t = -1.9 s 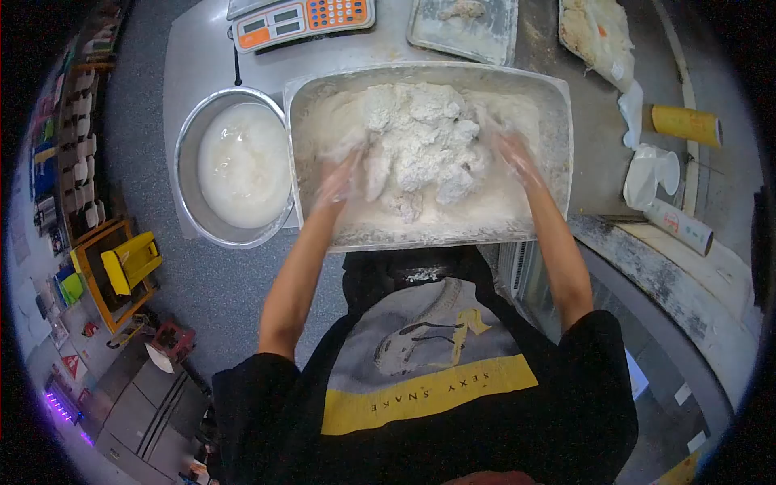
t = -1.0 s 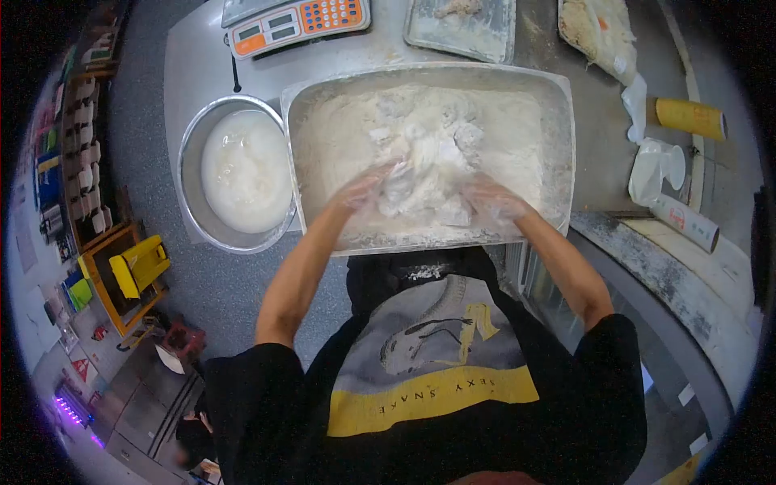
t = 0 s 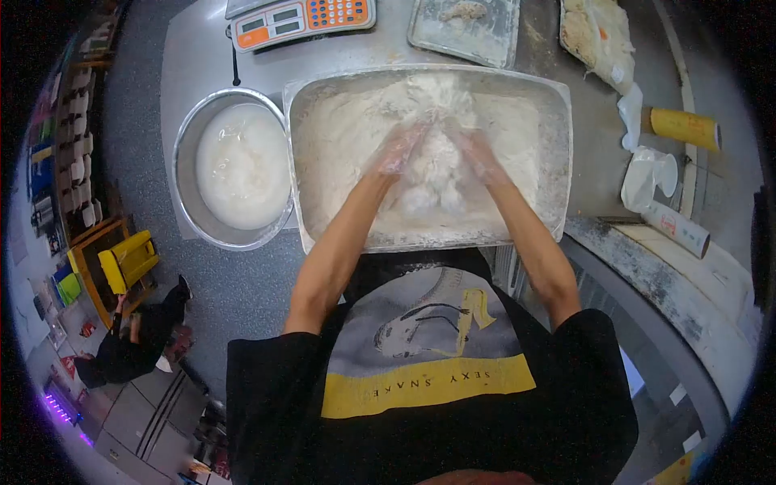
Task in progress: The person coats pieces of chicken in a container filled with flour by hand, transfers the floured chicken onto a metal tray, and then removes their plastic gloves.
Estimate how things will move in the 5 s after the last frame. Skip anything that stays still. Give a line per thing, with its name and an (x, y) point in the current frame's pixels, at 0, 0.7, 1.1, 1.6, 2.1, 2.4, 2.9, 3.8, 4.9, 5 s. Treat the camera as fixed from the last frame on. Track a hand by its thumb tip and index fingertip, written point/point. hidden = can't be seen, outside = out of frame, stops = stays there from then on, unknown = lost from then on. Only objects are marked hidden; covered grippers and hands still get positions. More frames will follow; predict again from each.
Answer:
left hand: (424, 134)/(431, 122) (414, 178)/(416, 184) (372, 154)/(372, 131) (376, 140)/(384, 140) (419, 167)/(421, 154) (378, 137)/(370, 139) (394, 114)/(400, 122) (374, 133)/(366, 137) (395, 174)/(403, 168) (387, 163)/(395, 162)
right hand: (462, 139)/(446, 128) (459, 176)/(457, 152) (483, 126)/(487, 112) (498, 133)/(486, 123) (456, 179)/(452, 150) (502, 147)/(504, 126) (479, 135)/(471, 128) (499, 140)/(502, 118) (469, 180)/(465, 161) (479, 176)/(481, 153)

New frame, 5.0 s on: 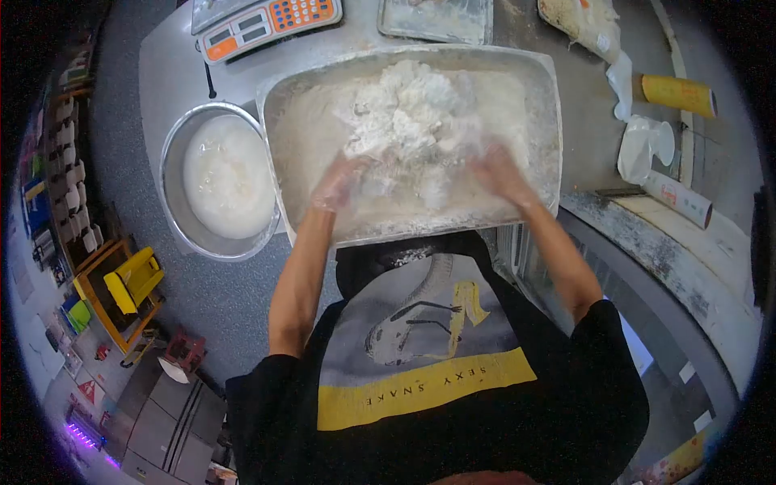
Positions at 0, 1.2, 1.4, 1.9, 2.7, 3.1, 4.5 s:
heap of floured chicken pieces: (410, 127) (407, 131) (410, 126) (408, 133) (409, 142) (413, 157) (412, 150)
left hand: (366, 159)/(376, 156) (401, 148)/(408, 136) (397, 174)/(398, 151) (395, 170)/(398, 153) (369, 110)/(382, 104) (370, 168)/(377, 154) (375, 151)/(383, 150)
right hand: (464, 161)/(464, 137) (427, 145)/(422, 126) (449, 164)/(441, 140) (430, 178)/(418, 156) (452, 116)/(441, 109) (470, 174)/(460, 164) (464, 151)/(449, 146)

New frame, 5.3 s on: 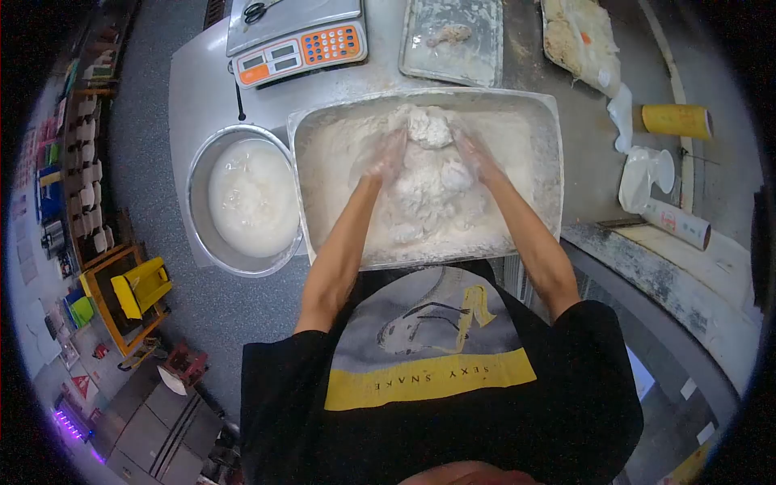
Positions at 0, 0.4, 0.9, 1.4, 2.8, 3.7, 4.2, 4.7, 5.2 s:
heap of floured chicken pieces: (427, 170) (433, 178) (429, 155) (428, 174) (448, 219) stops
floured chicken piece: hidden hidden hidden hidden (352, 143) (441, 67) (438, 53) stops
floured chicken piece: hidden hidden hidden hidden (478, 132) (492, 64) (472, 53) stops
floured chicken piece: hidden hidden hidden hidden hidden hidden (432, 157) (419, 156) (392, 154)
floured chicken piece: hidden hidden hidden hidden hidden hidden hidden (480, 159) (516, 164)
left hand: (410, 128)/(410, 116) (381, 187)/(377, 182) (386, 185)/(401, 181) (407, 153)/(415, 139) (350, 155)/(339, 151) (454, 74)/(441, 61) (445, 178)/(434, 167) (426, 165)/(422, 158) (392, 166)/(392, 165)
right hand: (456, 137)/(451, 125) (493, 173)/(484, 167) (472, 184)/(472, 156) (454, 146)/(446, 131) (487, 149)/(493, 146) (498, 86)/(506, 63) (490, 164)/(492, 151) (482, 171)/(481, 154) (516, 168)/(516, 154)

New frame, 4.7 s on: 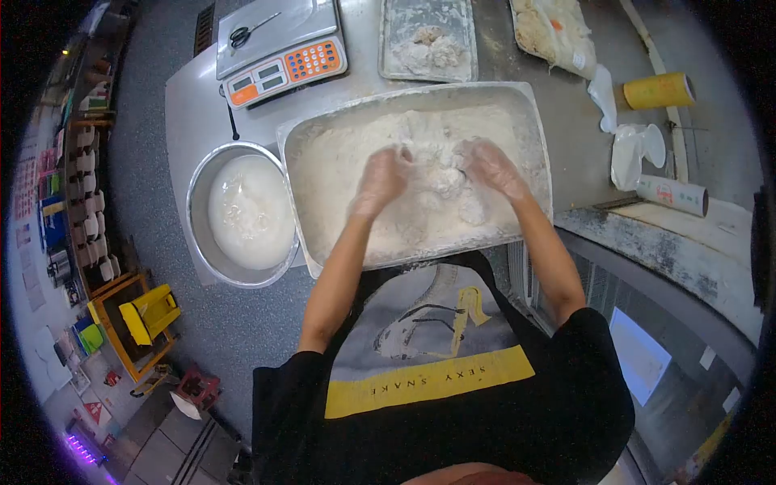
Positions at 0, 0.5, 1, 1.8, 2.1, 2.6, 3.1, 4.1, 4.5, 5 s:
floured chicken piece: (404, 155) (379, 157) (364, 174) (350, 172) (328, 174) (430, 125) (412, 52) stops
floured chicken piece: (463, 153) (499, 152) (453, 147) (459, 155) (489, 153) (479, 132) (485, 58) (439, 48) stops
floured chicken piece: hidden hidden hidden hidden hidden hidden hidden (365, 182) (388, 148) (422, 124)
floured chicken piece: hidden hidden hidden hidden hidden hidden hidden (485, 170) (465, 153) (459, 128)
left hand: (410, 163)/(406, 157) (380, 168)/(380, 168) (364, 183)/(365, 182) (353, 184)/(348, 178) (335, 184)/(332, 180) (430, 133)/(427, 126) (402, 74)/(397, 56) (374, 191)/(373, 184) (408, 157)/(408, 151) (430, 143)/(425, 134)
right hand: (467, 164)/(464, 146) (499, 156)/(498, 143) (455, 163)/(462, 141) (464, 150)/(463, 146) (492, 164)/(497, 150) (470, 146)/(485, 134) (493, 72)/(501, 55) (494, 177)/(501, 167) (466, 168)/(464, 157) (463, 140)/(462, 124)

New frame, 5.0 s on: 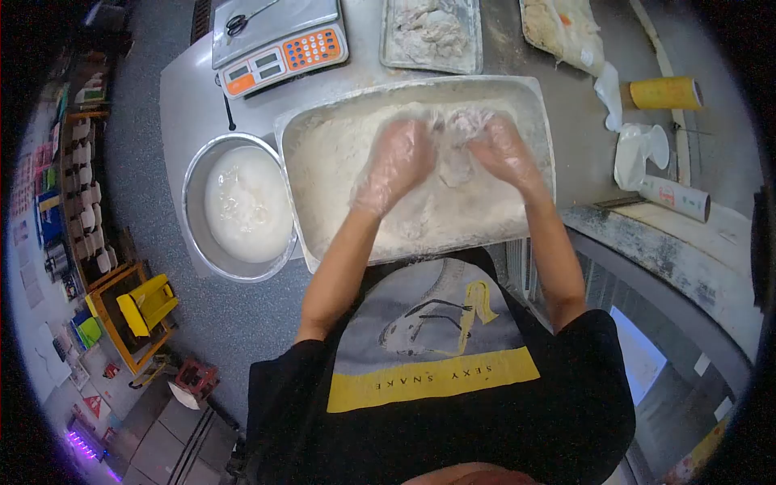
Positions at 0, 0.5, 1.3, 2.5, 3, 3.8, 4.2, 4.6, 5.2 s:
floured chicken piece: (427, 119) (411, 48) hidden hidden hidden hidden hidden hidden hidden
floured chicken piece: (466, 125) (491, 42) hidden hidden hidden hidden hidden hidden hidden
floured chicken piece: hidden hidden hidden hidden hidden (403, 123) (406, 119) (412, 137) (427, 147)
floured chicken piece: hidden hidden (456, 165) (456, 165) (456, 165) (471, 162) (457, 164) (478, 171) (453, 148)
left hand: (435, 139)/(429, 129) (411, 44)/(400, 32) (428, 206)/(427, 201) (181, 132)/(181, 126) (242, 150)/(232, 136) (417, 136)/(405, 125) (424, 135)/(410, 122) (427, 151)/(404, 137) (432, 159)/(422, 156)
right hand: (469, 137)/(469, 120) (498, 53)/(495, 43) (490, 204)/(500, 203) (503, 191)/(515, 181) (500, 185)/(503, 172) (473, 174)/(474, 152) (448, 171)/(452, 165) (487, 170)/(486, 165) (472, 156)/(470, 148)

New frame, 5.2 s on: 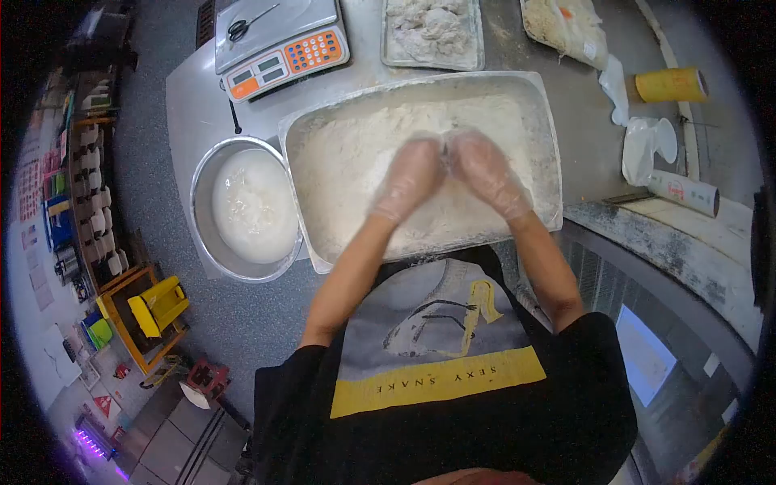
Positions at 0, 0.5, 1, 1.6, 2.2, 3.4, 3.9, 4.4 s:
heap of floured chicken pieces: (409, 182) (409, 182) (409, 182) (430, 182) (423, 195) stops
floured chicken piece: (432, 145) (421, 116) (389, 29) (364, 34) stops
floured chicken piece: (456, 145) (466, 128) (492, 77) (439, 21) (439, 21) hidden hidden hidden
left hand: (434, 157)/(424, 154) (423, 123)/(420, 120) (391, 100)/(382, 86) (407, 169)/(390, 149) (368, 181)/(355, 172) (393, 190)/(391, 182) (399, 200)/(400, 184) (388, 191)/(374, 183)
right hand: (474, 153)/(472, 145) (468, 136)/(467, 128) (512, 85)/(497, 76) (465, 161)/(471, 132) (488, 142)/(488, 132) (420, 192)/(413, 171) (470, 166)/(477, 141) (482, 165)/(497, 138)

